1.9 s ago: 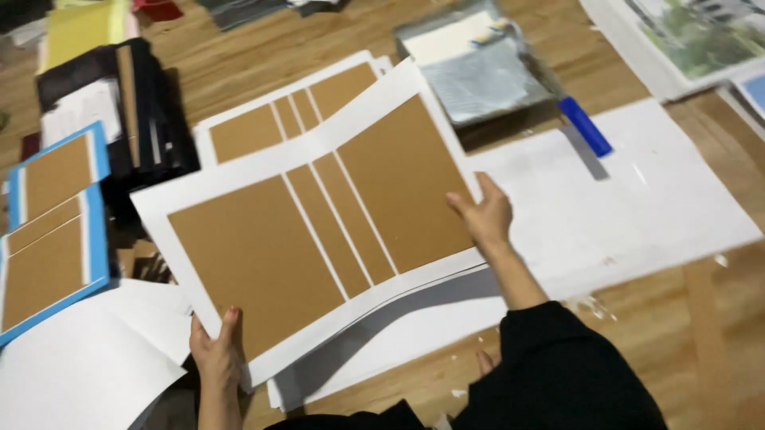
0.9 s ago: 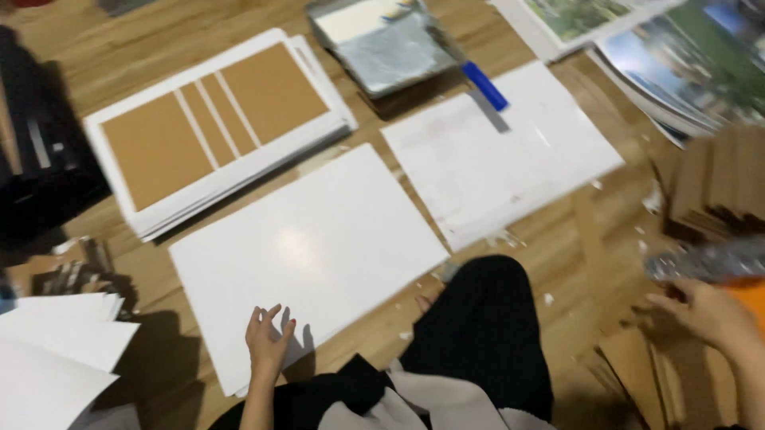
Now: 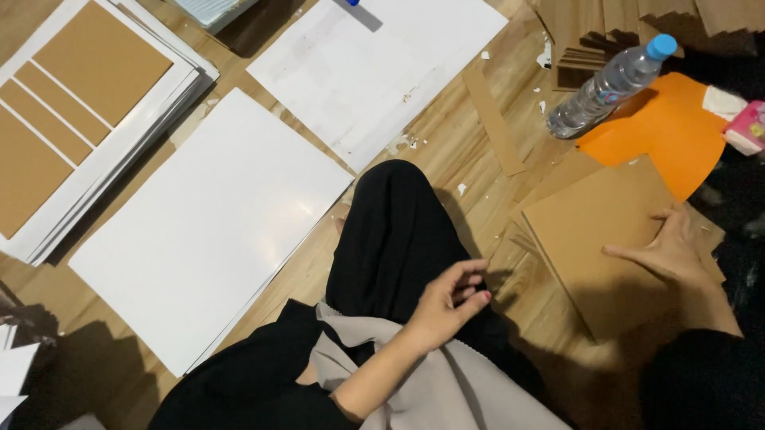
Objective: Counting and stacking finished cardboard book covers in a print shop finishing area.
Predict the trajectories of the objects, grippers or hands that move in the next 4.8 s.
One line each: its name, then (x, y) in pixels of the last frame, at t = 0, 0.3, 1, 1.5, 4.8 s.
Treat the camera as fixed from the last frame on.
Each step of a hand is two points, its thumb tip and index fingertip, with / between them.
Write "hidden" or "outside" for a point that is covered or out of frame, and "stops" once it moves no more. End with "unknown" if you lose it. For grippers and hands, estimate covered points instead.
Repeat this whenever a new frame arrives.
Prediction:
stack of brown cardboard boards: (604, 245) (582, 258) (527, 240) (482, 231) (227, 225)
left hand: (482, 298)/(484, 266) (484, 285)/(486, 283) (500, 258)/(494, 252) (445, 269)/(450, 243) unknown
right hand: (616, 248)/(667, 214) (609, 251)/(634, 214) (550, 244)/(577, 222) (522, 85)/(520, 61) outside

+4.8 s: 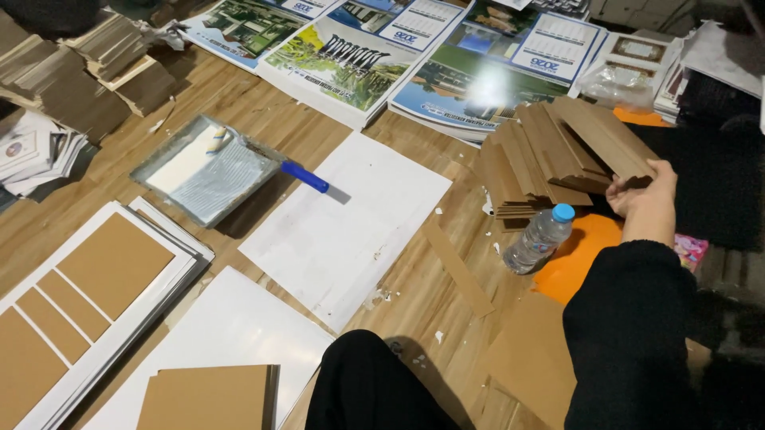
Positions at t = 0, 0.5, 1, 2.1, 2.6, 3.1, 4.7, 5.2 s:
stack of larger brown cardboard boards: (604, 143) (635, 97) (453, 133) (171, 376) (497, 114) (601, 159) (419, 405) (301, 402)
right hand: (656, 159)/(634, 167) (620, 150)/(634, 140) (477, 172)/(478, 168) (276, 344)/(273, 335) (541, 160)/(537, 144) (629, 178)/(609, 206) unknown

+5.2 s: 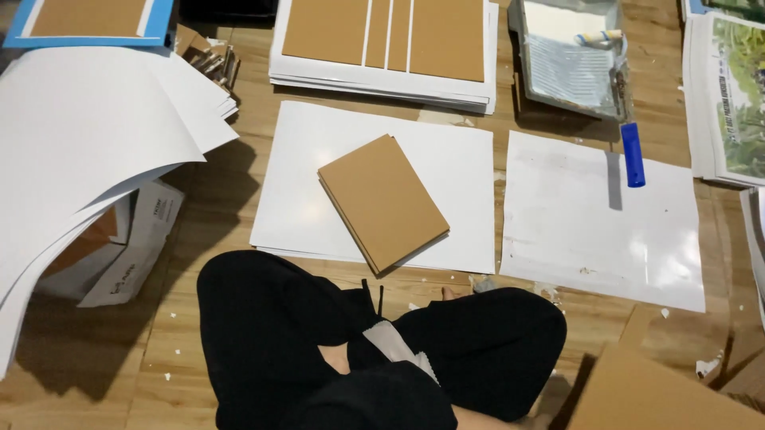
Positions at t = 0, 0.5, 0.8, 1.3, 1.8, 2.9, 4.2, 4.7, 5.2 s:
stack of brown cardboard boards: (382, 203) (382, 203) (382, 203) (357, 209) (397, 219) (420, 199) (408, 186) (404, 202) (401, 198)
stack of larger brown cardboard boards: (562, 347) (519, 236) (415, 202) (411, 193) (406, 200) (393, 210) (380, 206) (402, 227) (408, 224)

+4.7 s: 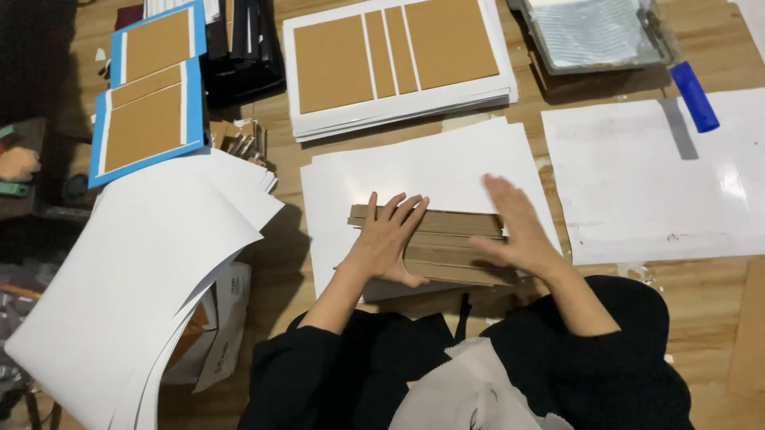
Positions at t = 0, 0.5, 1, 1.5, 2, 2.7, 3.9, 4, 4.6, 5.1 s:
stack of brown cardboard boards: (430, 223) (436, 219) (437, 214) (423, 204) (426, 200) (422, 202) stops
stack of larger brown cardboard boards: (436, 260) (441, 255) (438, 249) (425, 238) (429, 233) (439, 238) (434, 232) (433, 232) stops
left hand: (424, 286)/(428, 201) (435, 287)/(446, 201) (378, 272)/(390, 189) (322, 205)/(346, 181) (380, 264)/(389, 173) (421, 269)/(411, 189) (446, 252)/(420, 184) stops
right hand: (475, 246)/(487, 186) (531, 213)/(498, 197) (472, 288)/(503, 196) (466, 269)/(497, 186) (474, 272)/(487, 186) (482, 269)/(485, 201) (459, 272)/(459, 251) (459, 270)/(458, 250) (460, 267)/(455, 249) (462, 272)/(458, 256)

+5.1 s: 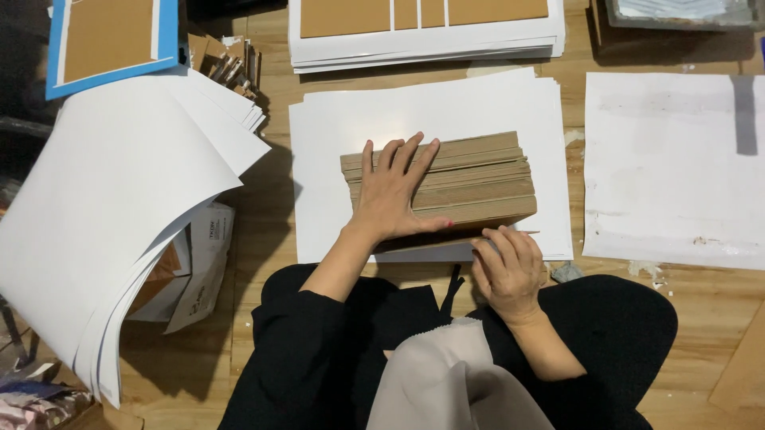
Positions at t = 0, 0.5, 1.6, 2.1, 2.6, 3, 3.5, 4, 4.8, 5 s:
right hand: (473, 250)/(471, 233) (469, 250)/(470, 234) (469, 244)/(468, 229) (469, 244)/(466, 229) (469, 243)/(467, 225) stops

